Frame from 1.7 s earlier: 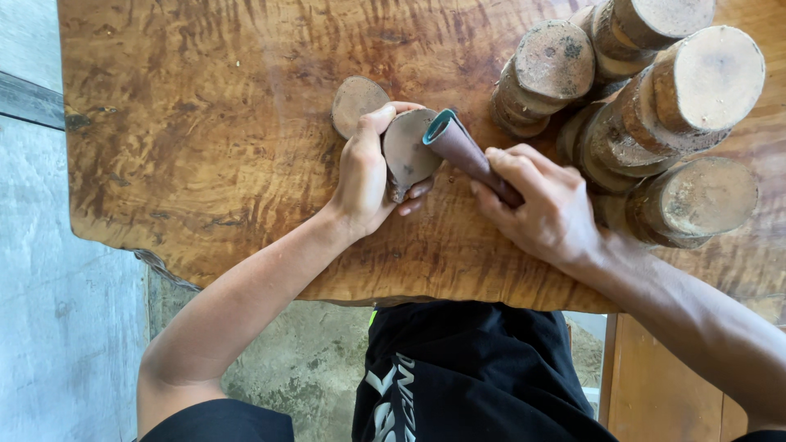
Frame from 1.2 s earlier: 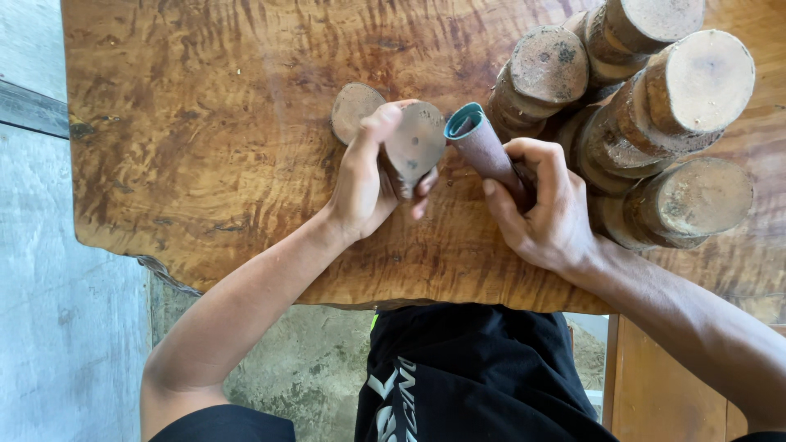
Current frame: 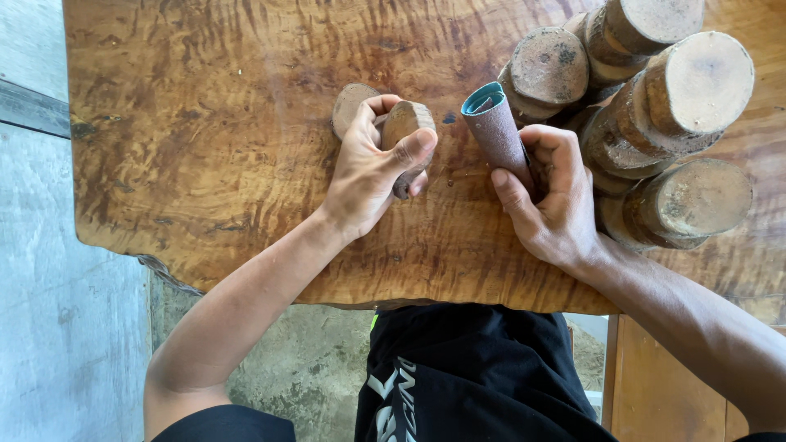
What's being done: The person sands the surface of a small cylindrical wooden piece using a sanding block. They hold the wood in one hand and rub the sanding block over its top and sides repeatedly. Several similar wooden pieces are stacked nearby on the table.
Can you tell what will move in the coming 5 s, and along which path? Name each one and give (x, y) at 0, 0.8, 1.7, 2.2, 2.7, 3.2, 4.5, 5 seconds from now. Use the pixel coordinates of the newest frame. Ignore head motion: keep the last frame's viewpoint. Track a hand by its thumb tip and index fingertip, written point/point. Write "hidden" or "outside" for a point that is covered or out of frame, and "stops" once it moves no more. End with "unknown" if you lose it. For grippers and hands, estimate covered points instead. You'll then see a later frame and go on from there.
small round wooden disc: (409, 138) (439, 138) (434, 151) (434, 152) (431, 149) (435, 156) stops
rolled maroon sandpaper: (500, 138) (488, 134) (479, 146) (469, 178) (473, 156) (473, 164) (471, 169) (471, 158)
left hand: (429, 134)/(416, 103) (449, 186)/(421, 75) (450, 191)/(428, 90) (452, 193)/(442, 111) (445, 190)/(439, 113) (445, 196)/(440, 118) (446, 195)/(445, 112) (443, 197)/(444, 111)
right hand: (506, 170)/(526, 136) (488, 168)/(508, 136) (487, 178)/(497, 124) (472, 215)/(485, 162) (485, 185)/(484, 140) (489, 188)/(482, 149) (489, 189)/(479, 148) (474, 184)/(474, 138)

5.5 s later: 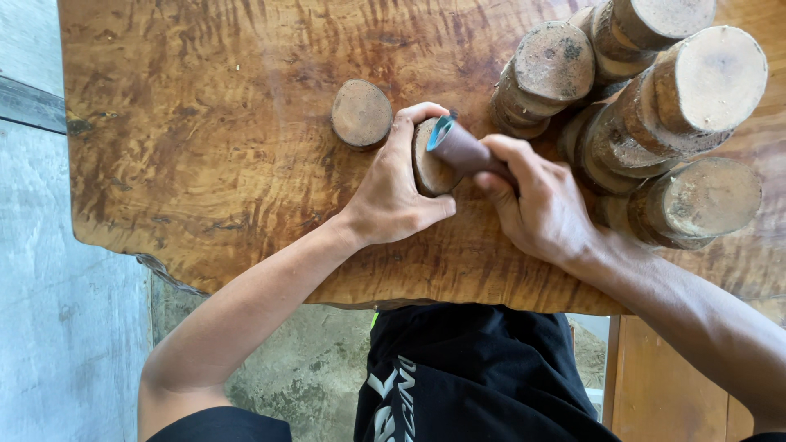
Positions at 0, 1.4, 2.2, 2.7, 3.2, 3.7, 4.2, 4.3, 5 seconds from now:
rolled maroon sandpaper: (470, 153) (468, 150) (458, 150) (466, 139) (478, 128) (460, 158) (461, 166) (469, 145) (462, 165)
right hand: (479, 175)/(481, 141) (470, 174)/(474, 140) (463, 170)/(469, 131) (469, 159)/(477, 123) (475, 151)/(484, 117) (459, 175)/(466, 140) (462, 181)/(469, 146) (467, 168)/(475, 135) (462, 181)/(470, 146)

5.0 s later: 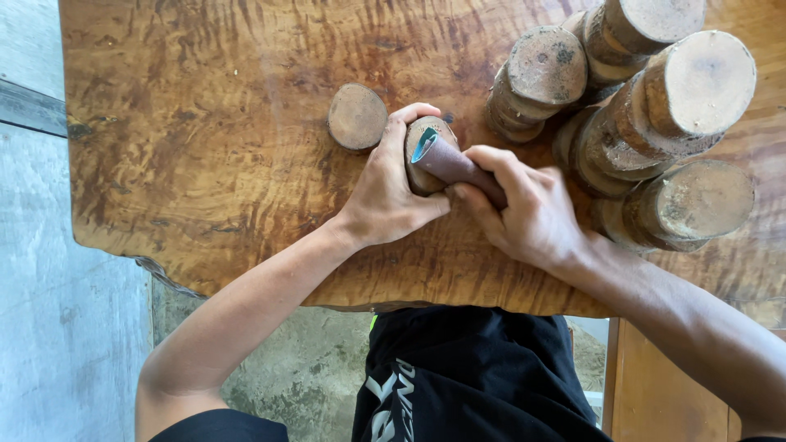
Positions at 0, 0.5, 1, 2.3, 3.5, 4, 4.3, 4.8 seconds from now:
rolled maroon sandpaper: (457, 169) (469, 148) (473, 146) (469, 172) (463, 145) (449, 174) (462, 148) (458, 177)
right hand: (457, 185)/(465, 151) (464, 172)/(474, 139) (470, 165)/(482, 132) (472, 184)/(480, 153) (463, 170)/(474, 131) (451, 191)/(456, 150) (462, 174)/(469, 134) (460, 193)/(465, 153)

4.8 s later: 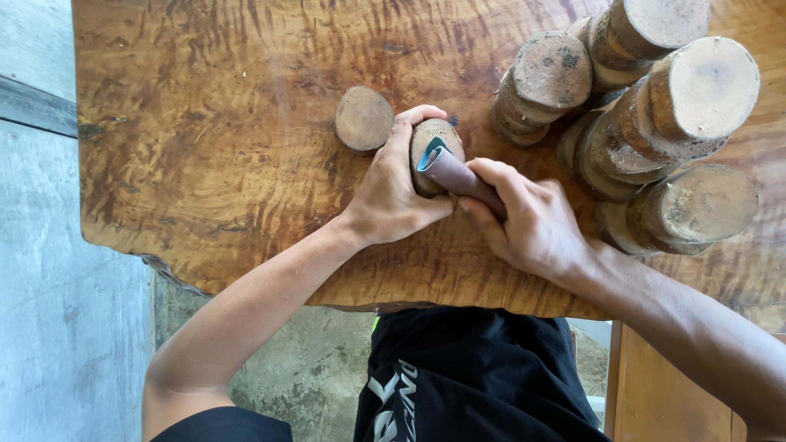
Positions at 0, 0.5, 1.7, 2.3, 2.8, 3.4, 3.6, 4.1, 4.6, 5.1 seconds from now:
rolled maroon sandpaper: (462, 179) (473, 153) (472, 151) (459, 166) (466, 146) (460, 161) (469, 147) (468, 152) (468, 167) (470, 171)
right hand: (463, 195)/(469, 156) (468, 183)/(476, 147) (470, 178)/(474, 140) (458, 185)/(462, 148) (463, 174)/(468, 136) (461, 181)/(466, 145) (467, 172)/(472, 137) (471, 177)/(477, 144) (472, 187)/(475, 160) (476, 192)/(479, 171)

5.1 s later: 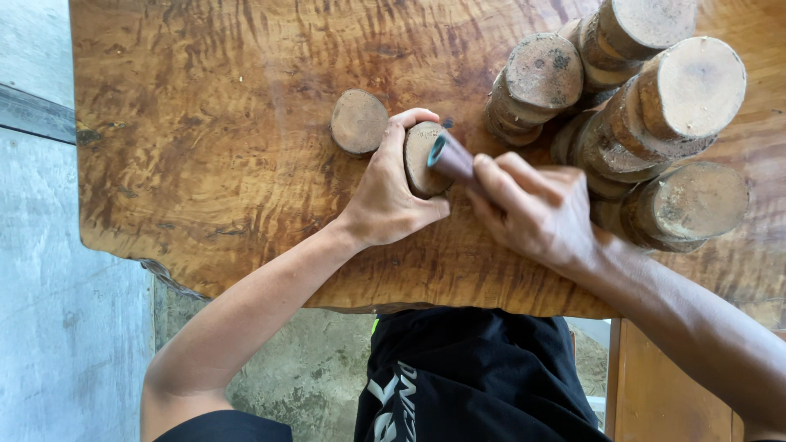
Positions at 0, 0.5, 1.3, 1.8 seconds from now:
right hand: (473, 191)/(476, 170) (469, 174)/(469, 144) (460, 187)/(451, 181) (456, 186)/(465, 168)

